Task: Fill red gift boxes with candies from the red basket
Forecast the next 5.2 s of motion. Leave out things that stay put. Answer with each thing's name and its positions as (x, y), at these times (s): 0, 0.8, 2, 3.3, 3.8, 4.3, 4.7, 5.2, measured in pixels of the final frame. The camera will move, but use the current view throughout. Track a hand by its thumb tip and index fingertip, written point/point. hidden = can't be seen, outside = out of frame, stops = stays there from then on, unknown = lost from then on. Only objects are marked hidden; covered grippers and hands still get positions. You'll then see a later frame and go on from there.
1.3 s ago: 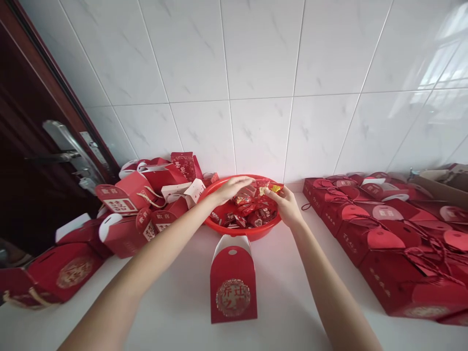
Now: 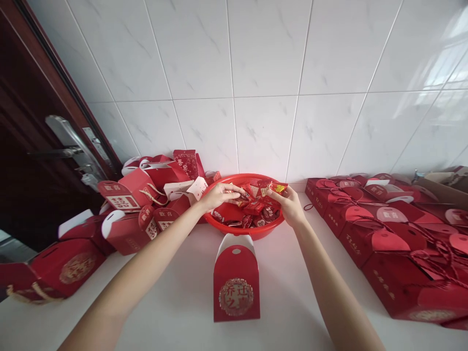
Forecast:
red gift box with gold round emblem: (236, 281) (236, 281) (232, 304) (245, 283) (248, 281) (246, 279) stops
handful of red and gold wrapped candies: (274, 189) (262, 199) (244, 231) (250, 240) (252, 257) (247, 253) (241, 266) (239, 263)
dark red wrapped candy: (244, 196) (234, 199) (241, 287) (241, 287) (241, 287) hidden hidden hidden
left hand: (242, 197)/(244, 194) (241, 205)/(238, 182) (216, 262)/(224, 271) (236, 325)/(245, 255) (234, 322)/(243, 252) (236, 318)/(242, 245) (238, 315)/(242, 240) (235, 318)/(241, 242)
right hand: (267, 189)/(270, 185) (256, 195)/(254, 192) (234, 248)/(234, 221) (235, 238)/(242, 227) (246, 255)/(249, 257) (246, 247)/(246, 243) (254, 259)/(249, 271) (258, 261)/(247, 272)

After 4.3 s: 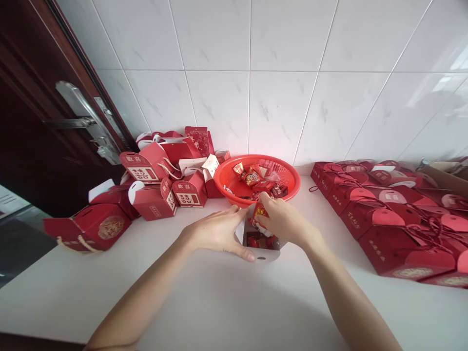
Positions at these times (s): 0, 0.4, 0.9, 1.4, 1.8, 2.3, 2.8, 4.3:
handful of red and gold wrapped candies: (263, 219) (257, 229) (254, 228) (253, 229) (252, 228) (251, 229) (252, 229) hidden
left hand: (257, 263)/(257, 214) (259, 261)/(257, 209) (255, 264)/(255, 212) (257, 261)/(259, 210) (257, 259)/(258, 207) (255, 257)/(260, 202) (256, 258)/(258, 206) (264, 265)/(261, 211)
right hand: (261, 215)/(261, 211) (268, 224)/(264, 233) (271, 226)/(262, 234) (266, 228)/(265, 236) (268, 223)/(259, 231) (262, 228)/(259, 237) (266, 225)/(263, 235) (268, 245)/(260, 238)

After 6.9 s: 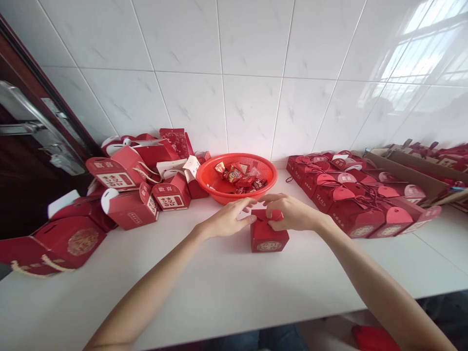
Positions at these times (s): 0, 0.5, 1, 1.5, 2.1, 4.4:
red gift box with gold round emblem: (268, 231) (269, 234) (270, 234) (271, 233) (314, 242) hidden
left hand: (258, 217)/(259, 204) (266, 238)/(265, 212) (266, 238)/(257, 227) (269, 243)/(267, 206) (274, 255)/(274, 211) (278, 261)/(283, 252)
right hand: (274, 222)/(273, 226) (273, 224)/(272, 230) (272, 225)/(270, 227) (275, 223)/(272, 227) (323, 229)/(315, 233) unknown

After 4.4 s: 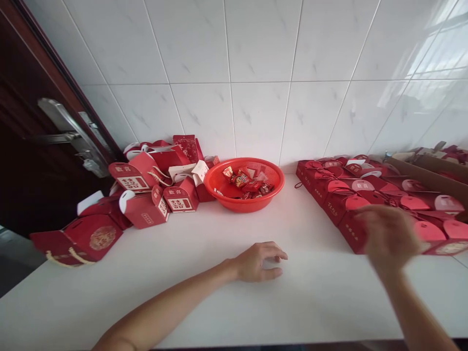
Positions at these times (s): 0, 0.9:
left hand: (281, 272)/(287, 262) (197, 173)/(196, 175)

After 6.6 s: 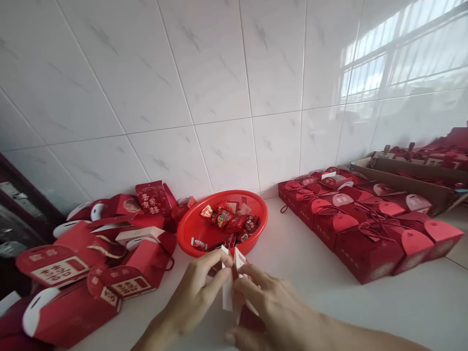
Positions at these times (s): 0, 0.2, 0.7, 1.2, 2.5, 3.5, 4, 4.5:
white and red gift box with cartoon couple: (237, 288) (242, 290) (258, 312) (258, 307) stops
left hand: (230, 265)/(233, 275) (230, 265)/(243, 255) (208, 255)/(213, 239) (216, 242)/(218, 233) (217, 222)/(221, 214) (234, 209)/(239, 202) (217, 235)/(217, 234) (248, 210)/(243, 211)
right hand: (225, 342)/(234, 306) (228, 334)/(231, 301) (270, 277)/(272, 282) (272, 251)/(272, 251) (270, 236)/(271, 239) (249, 190)/(254, 194) (254, 190)/(252, 190) (254, 191)/(255, 192)

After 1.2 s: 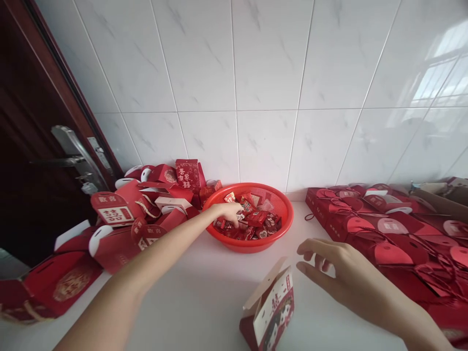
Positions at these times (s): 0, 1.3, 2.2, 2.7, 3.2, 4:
left hand: (237, 229)/(240, 221) (241, 210)/(246, 204) (261, 203)/(267, 197) (238, 222)/(239, 221) (273, 207)/(267, 207) (272, 192)/(271, 192)
right hand: (300, 260)/(297, 259) (299, 243)/(298, 246) (282, 187)/(286, 193) (287, 189)/(284, 187) (286, 190)/(287, 191) (273, 191)/(272, 189)

